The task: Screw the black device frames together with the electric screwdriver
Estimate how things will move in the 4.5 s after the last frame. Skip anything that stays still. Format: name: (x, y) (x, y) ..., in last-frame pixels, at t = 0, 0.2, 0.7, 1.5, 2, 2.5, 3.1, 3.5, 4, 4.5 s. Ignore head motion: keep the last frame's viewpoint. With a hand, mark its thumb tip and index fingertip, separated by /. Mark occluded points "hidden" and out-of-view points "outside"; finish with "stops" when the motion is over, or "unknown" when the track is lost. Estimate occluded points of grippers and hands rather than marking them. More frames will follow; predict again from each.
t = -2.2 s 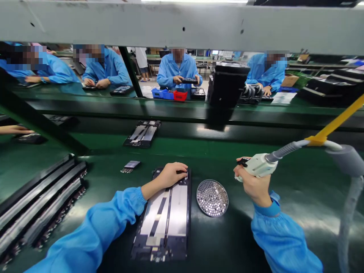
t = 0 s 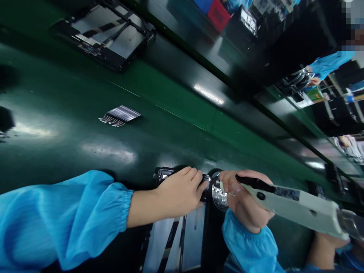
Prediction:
white electric screwdriver: (293, 206) (293, 206) (292, 205) (300, 208) (291, 203) (329, 230) (292, 232) (287, 232) (288, 231) (354, 233)
right hand: (235, 185)/(243, 177) (234, 185)/(242, 176) (232, 182)/(239, 180) (247, 188)/(257, 182) (242, 185)/(251, 179) (262, 197)/(273, 189) (229, 203)/(237, 195) (227, 204)/(233, 201) (227, 204)/(235, 196) (286, 198)/(302, 194)

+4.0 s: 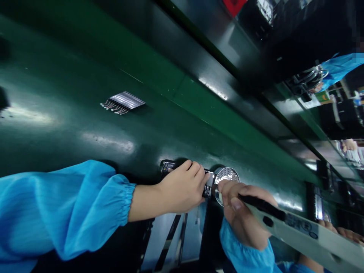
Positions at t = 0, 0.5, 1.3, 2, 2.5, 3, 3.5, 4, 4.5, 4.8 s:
white electric screwdriver: (300, 232) (363, 237) (317, 187) (301, 176) (294, 170) (291, 170) stops
black device frame with silver panels: (177, 220) (177, 220) (207, 222) hidden hidden hidden hidden hidden hidden hidden
left hand: (205, 197)/(206, 174) (201, 195)/(206, 183) (170, 221)/(181, 210) (188, 135)/(192, 123) stops
right hand: (233, 200)/(244, 193) (293, 198)/(310, 195) (287, 170)/(293, 180) (285, 165)/(291, 159) (279, 163)/(273, 159) (276, 163)/(275, 155) (276, 163)/(272, 157) stops

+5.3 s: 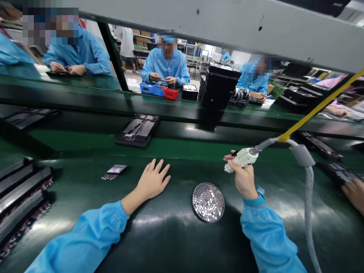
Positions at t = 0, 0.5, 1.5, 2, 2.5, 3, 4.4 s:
white electric screwdriver: (242, 159) (251, 165) (232, 173) (256, 172) (246, 163) stops
right hand: (228, 160)/(230, 155) (228, 163)/(233, 157) (212, 177)/(215, 171) (227, 171)/(230, 164) (228, 165)/(230, 159) stops

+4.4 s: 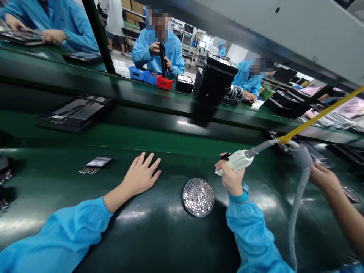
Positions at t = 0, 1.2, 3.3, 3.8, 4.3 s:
white electric screwdriver: (237, 162) (238, 161) (245, 150) (252, 147) (254, 152)
black device frame with silver panels: hidden (248, 137) hidden hidden (213, 221)
right hand: (220, 162)/(222, 156) (220, 162)/(223, 158) (237, 153)/(237, 150) (250, 147)/(249, 140) (241, 158)/(239, 156)

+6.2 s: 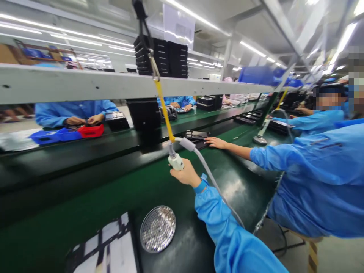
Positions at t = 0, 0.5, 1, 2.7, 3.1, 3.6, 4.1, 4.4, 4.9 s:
white electric screwdriver: (176, 162) (183, 162) (184, 163) (146, 187) (121, 217) (119, 219) (121, 217) (138, 202) (144, 207)
right hand: (173, 170)/(173, 168) (174, 174)/(175, 170) (174, 173)/(176, 171) (135, 196)/(138, 187) (114, 229)/(109, 222) (114, 233)/(105, 228) (113, 234)/(108, 231) (134, 214)/(129, 206) (136, 222)/(129, 216)

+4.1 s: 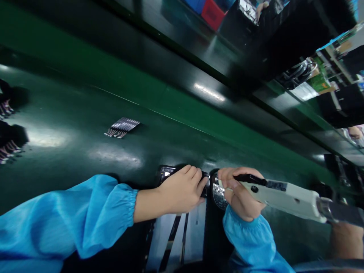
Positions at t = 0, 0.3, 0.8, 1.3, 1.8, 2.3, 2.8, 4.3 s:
white electric screwdriver: (280, 196) (316, 206) (291, 203) (284, 201) (328, 241) (284, 223) (277, 221) (318, 182)
left hand: (205, 199)/(205, 177) (204, 198)/(204, 177) (203, 196)/(205, 177) (204, 197)/(205, 177) (204, 198)/(205, 177) (206, 198)/(204, 178) (205, 197)/(204, 178) (196, 193)/(199, 180)
right hand: (230, 179)/(235, 176) (260, 185)/(267, 176) (244, 185)/(251, 179) (239, 184)/(246, 179) (252, 202)/(264, 193) (227, 197)/(233, 190) (223, 197)/(227, 192) (287, 172)/(299, 164)

